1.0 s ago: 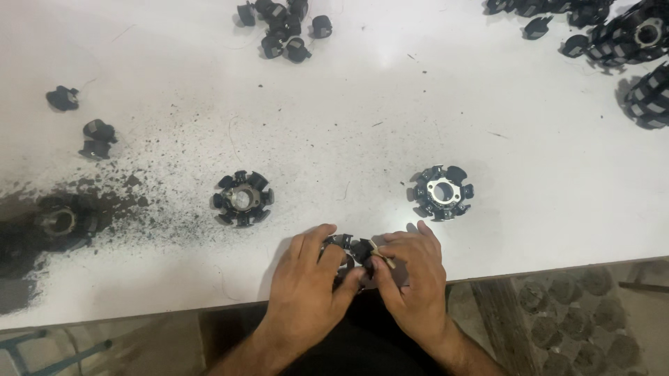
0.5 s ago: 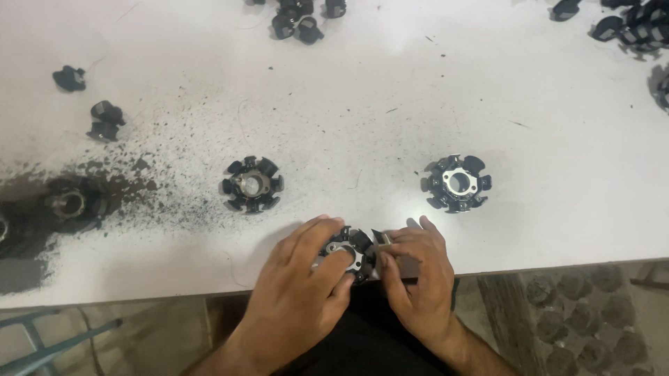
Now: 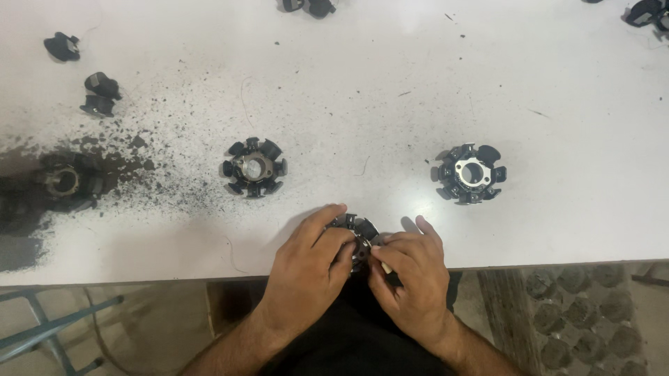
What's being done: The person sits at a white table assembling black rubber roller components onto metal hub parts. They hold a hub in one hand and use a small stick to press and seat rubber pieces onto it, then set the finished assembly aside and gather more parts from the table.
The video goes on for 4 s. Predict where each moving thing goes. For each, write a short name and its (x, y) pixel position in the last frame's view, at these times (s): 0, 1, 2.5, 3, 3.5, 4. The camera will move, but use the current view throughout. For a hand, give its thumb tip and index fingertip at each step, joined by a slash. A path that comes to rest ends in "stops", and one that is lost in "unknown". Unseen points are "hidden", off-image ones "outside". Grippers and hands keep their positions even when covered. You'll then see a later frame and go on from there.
small pale stick tool: (380, 261) (384, 261) (378, 258) (381, 258) (379, 255) (381, 244)
right hand: (371, 259)/(375, 248) (373, 258)/(378, 245) (369, 256)/(373, 246) (370, 258)/(378, 247) (372, 256)/(375, 244) (374, 242)/(380, 234)

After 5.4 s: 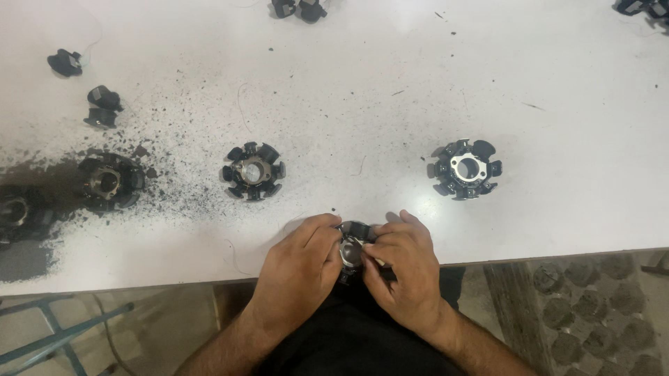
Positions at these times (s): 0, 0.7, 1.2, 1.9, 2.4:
metal hub with black rollers: (353, 250) (356, 248) (419, 192) stops
metal hub with black rollers: (252, 171) (252, 171) (312, 211) (339, 238) (343, 238)
small pale stick tool: (372, 254) (369, 241) (446, 200) (379, 239) (377, 254)
left hand: (339, 248)/(337, 236) (343, 260)/(340, 247) (330, 242)/(320, 161) (321, 265)/(312, 248) (350, 246)/(343, 229)
right hand: (364, 258)/(370, 247) (370, 246)/(373, 240) (435, 199)/(445, 192) (372, 242)/(375, 232) (370, 255)/(375, 244)

